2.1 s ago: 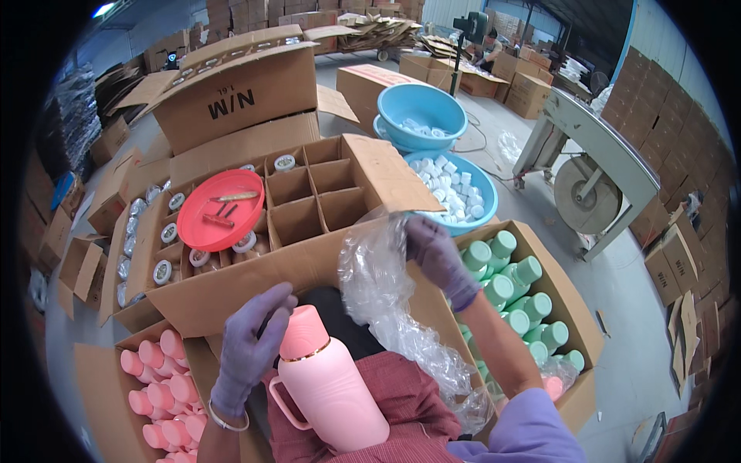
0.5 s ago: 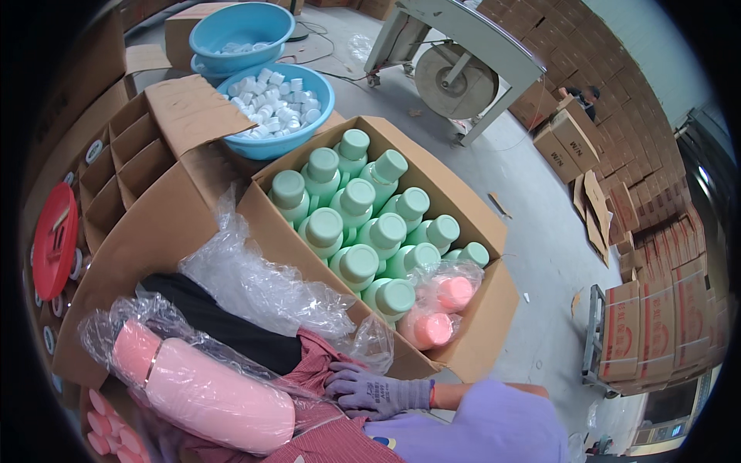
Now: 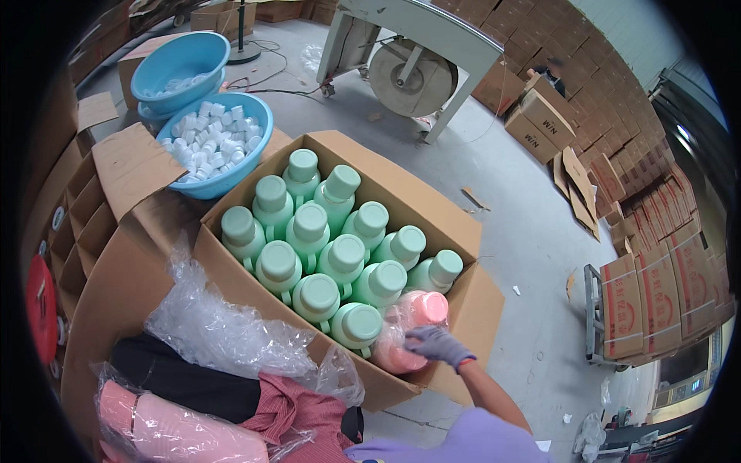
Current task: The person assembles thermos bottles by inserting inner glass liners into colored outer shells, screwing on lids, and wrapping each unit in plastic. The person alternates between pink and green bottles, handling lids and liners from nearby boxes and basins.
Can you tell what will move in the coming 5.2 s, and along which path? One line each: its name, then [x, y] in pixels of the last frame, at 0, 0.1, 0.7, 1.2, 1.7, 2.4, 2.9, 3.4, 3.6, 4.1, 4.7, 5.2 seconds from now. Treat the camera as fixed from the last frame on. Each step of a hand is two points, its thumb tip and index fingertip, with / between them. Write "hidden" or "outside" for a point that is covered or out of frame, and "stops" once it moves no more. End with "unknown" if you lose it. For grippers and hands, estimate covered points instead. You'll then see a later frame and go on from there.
pink thermos: [185, 434] [189, 431] [121, 338] [412, 250] [434, 269] stops
clear plastic bag: [191, 428] [188, 427] [147, 340] [410, 249] [447, 257] stops
green thermos: [433, 275] [433, 275] [426, 276] [532, 229] [245, 267] [146, 432] [151, 436] [151, 434] [148, 434] [132, 419] stops
green cup cap: [447, 265] [444, 263] [439, 260] [580, 289] [312, 453] [42, 289] hidden hidden hidden hidden hidden hidden
green screw-on base: hidden hidden hidden hidden hidden [129, 378] [136, 382] [128, 388] [124, 392] [121, 390] [92, 347] [102, 333]
left hand: outside/[153, 458] outside [102, 398]/[102, 386] [400, 286]/[398, 273] [194, 292]/[178, 250] [172, 440]/[128, 416] [114, 452]/[107, 424] [112, 431]/[108, 392] [113, 431]/[116, 404] [106, 450]/[91, 409] [96, 364]/[74, 368] [82, 365]/[82, 333]
right hand: [410, 335]/[411, 325] [436, 282]/[441, 272] [457, 253]/[435, 254] [600, 303]/[571, 265] [407, 411]/[291, 359] unknown

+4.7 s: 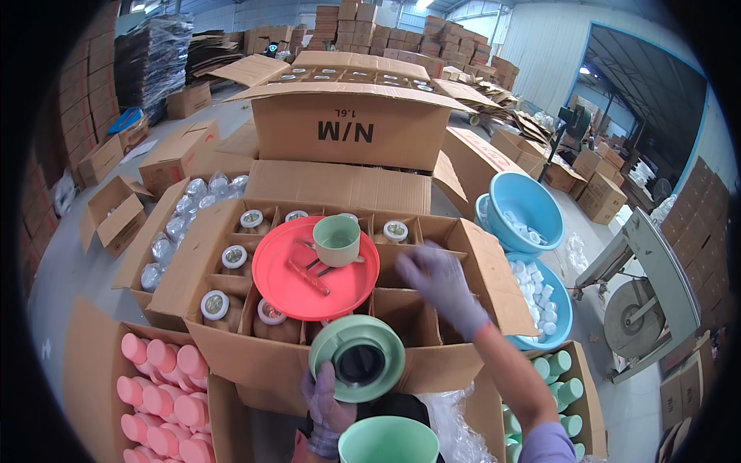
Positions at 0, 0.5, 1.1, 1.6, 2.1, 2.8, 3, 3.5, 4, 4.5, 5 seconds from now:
green thermos: [389, 446] [389, 446] [389, 446] [389, 446] outside outside outside outside outside outside outside
green screw-on base: [357, 359] [382, 364] [320, 379] [305, 393] [389, 429] [495, 445] [475, 444] outside [497, 435] outside [362, 455]
silver glass liner: [395, 233] [410, 223] [416, 383] [382, 435] hidden hidden hidden hidden hidden hidden hidden
left hand: [352, 376]/[330, 357] [337, 362]/[363, 343] [387, 404]/[373, 359] [295, 411]/[292, 386] [380, 456]/[382, 432] outside outside outside/[403, 462] outside/[417, 456] outside outside
right hand: [400, 266]/[402, 257] [413, 217]/[425, 183] [442, 404]/[464, 349] [382, 438]/[386, 426] [428, 416]/[397, 415] [477, 443]/[477, 425] [477, 452]/[466, 435] [503, 460]/[485, 434] [492, 428]/[481, 410] outside [485, 428]/[476, 418]

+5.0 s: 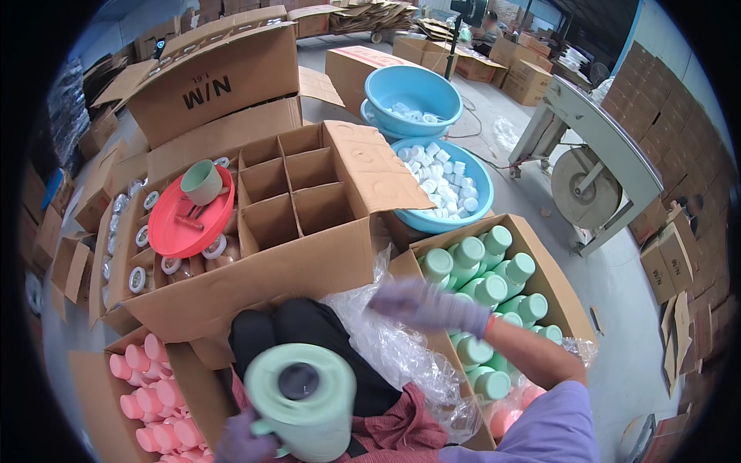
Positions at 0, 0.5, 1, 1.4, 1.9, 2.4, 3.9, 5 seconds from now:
green thermos: [310, 419] [254, 367] [255, 362] [234, 373] [180, 332] [199, 349] [303, 426] [329, 445]
green cup cap: [201, 183] [201, 183] [201, 183] [201, 183] [217, 173] [292, 307] [279, 359] [307, 429]
white stopper: hidden hidden [353, 346] [314, 344] [219, 267] hidden hidden hidden
left hand: [267, 436]/[270, 420] [240, 404]/[245, 407] [252, 416]/[255, 410] [253, 418]/[255, 414] [202, 387]/[194, 371] [227, 399]/[233, 381] [249, 345]/[270, 329] [290, 387]/[303, 376]
right hand: [384, 322]/[375, 313] [442, 197]/[449, 188] [354, 362]/[337, 315] [295, 338]/[294, 320] [214, 194]/[224, 165] [271, 275]/[261, 256] [290, 376]/[278, 346] [317, 450]/[262, 421]

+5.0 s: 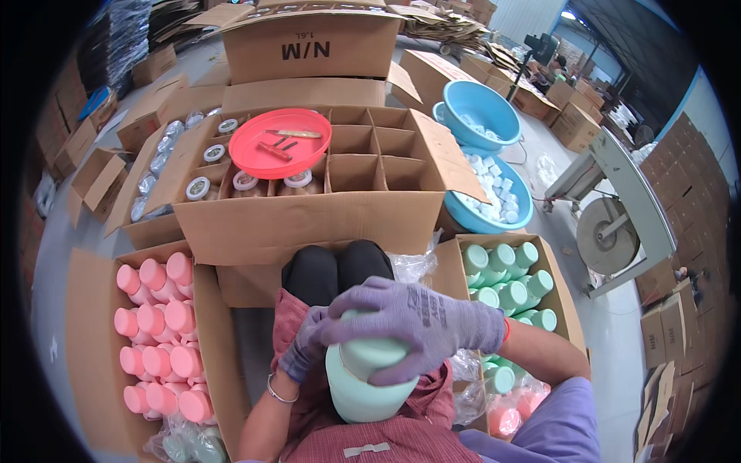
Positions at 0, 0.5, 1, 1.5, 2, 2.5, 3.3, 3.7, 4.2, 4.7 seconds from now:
green thermos: [368, 382] [359, 353] [349, 349] [349, 349] [349, 349] [349, 349] [349, 349] [349, 349] [186, 419] [145, 446]
green cup cap: [373, 347] [357, 278] [338, 280] [338, 280] [338, 280] [338, 280] [338, 280] [338, 280] [210, 429] outside
clear plastic bag: hidden hidden [490, 245] [364, 143] [351, 199] [174, 139] hidden hidden hidden hidden
clear plastic bag: hidden hidden hidden hidden hidden hidden [330, 249] [347, 329] [196, 425] [147, 453]
left hand: [339, 321]/[351, 316] [336, 348]/[332, 312] [315, 259]/[323, 232] [324, 168]/[330, 161] [254, 196]/[259, 179] [196, 166]/[210, 157] [292, 339]/[290, 318] [297, 350]/[295, 344] [209, 456]/[204, 437] [157, 462]/[153, 453]
right hand: [377, 370]/[333, 330] [392, 279]/[392, 261] [514, 191]/[497, 189] [381, 197]/[422, 138] [458, 220]/[472, 181] [433, 280]/[443, 252] [390, 335]/[396, 326] [412, 406]/[405, 391] [265, 407]/[240, 394] [308, 421]/[291, 404]

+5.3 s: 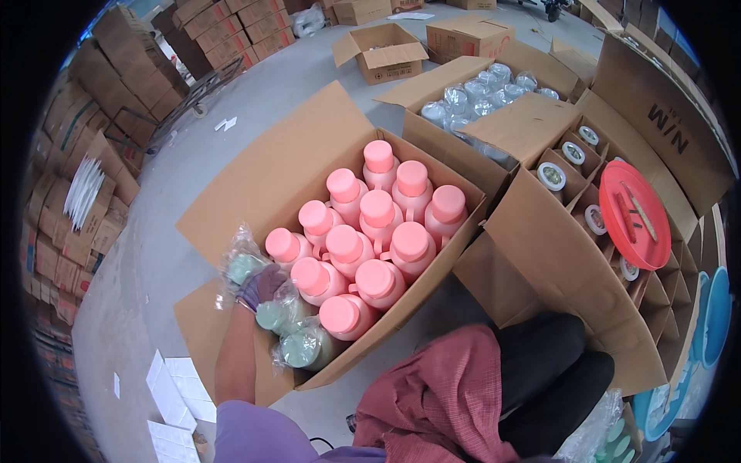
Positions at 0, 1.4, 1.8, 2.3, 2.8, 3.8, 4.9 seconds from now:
green thermos: [245, 272] hidden [261, 306] stops
clear plastic bag: [243, 264] hidden [262, 301] stops
pink thermos: [289, 250] [267, 231] [634, 377] [585, 423] stops
pink cup cap: [281, 244] [645, 236] [689, 283] stops
pink screw-on base: hidden hidden [683, 332] [618, 398] [618, 398] [652, 313] [599, 261]
left hand: [279, 281]/[276, 272] [240, 208]/[229, 200] [500, 364]/[502, 365] [553, 332]/[575, 334] [559, 348]/[578, 347] [612, 292]/[610, 286] [561, 248]/[578, 248]
right hand: outside/[526, 459] [637, 238]/[647, 225] [665, 357]/[669, 339] [598, 401]/[613, 382] [601, 403]/[622, 365] [616, 333]/[646, 299] [618, 261]/[641, 229]

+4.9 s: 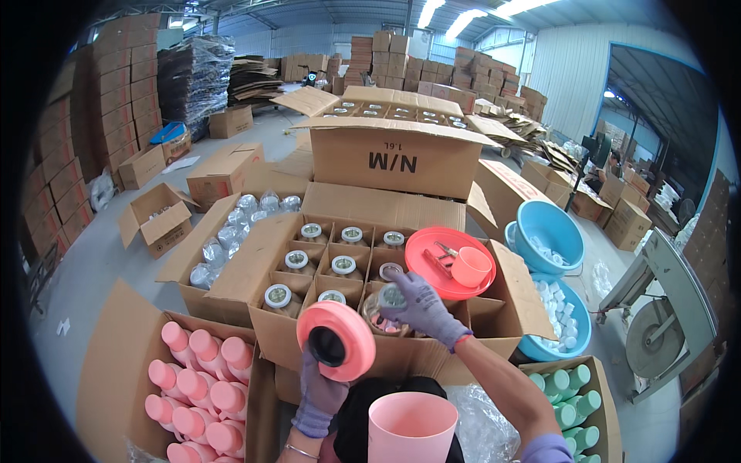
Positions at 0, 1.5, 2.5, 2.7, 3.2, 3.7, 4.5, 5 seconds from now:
pink thermos: [411, 434] [421, 462] outside [427, 458] outside outside outside [488, 448]
pink screw-on base: [335, 340] [421, 412] [424, 409] [427, 406] [430, 424] [524, 456] [527, 438] [538, 432]
left hand: [313, 345]/[337, 331] [399, 423]/[406, 403] [395, 397]/[404, 394] [395, 401]/[404, 390] [403, 426]/[407, 409] outside [411, 444]/[423, 436] [430, 446]/[447, 435]
right hand: [383, 312]/[388, 273] [440, 395]/[418, 391] [435, 400]/[427, 401] [437, 406]/[427, 391] [445, 415]/[423, 408] [514, 435]/[506, 430] [511, 422]/[507, 399] [520, 391]/[493, 393]

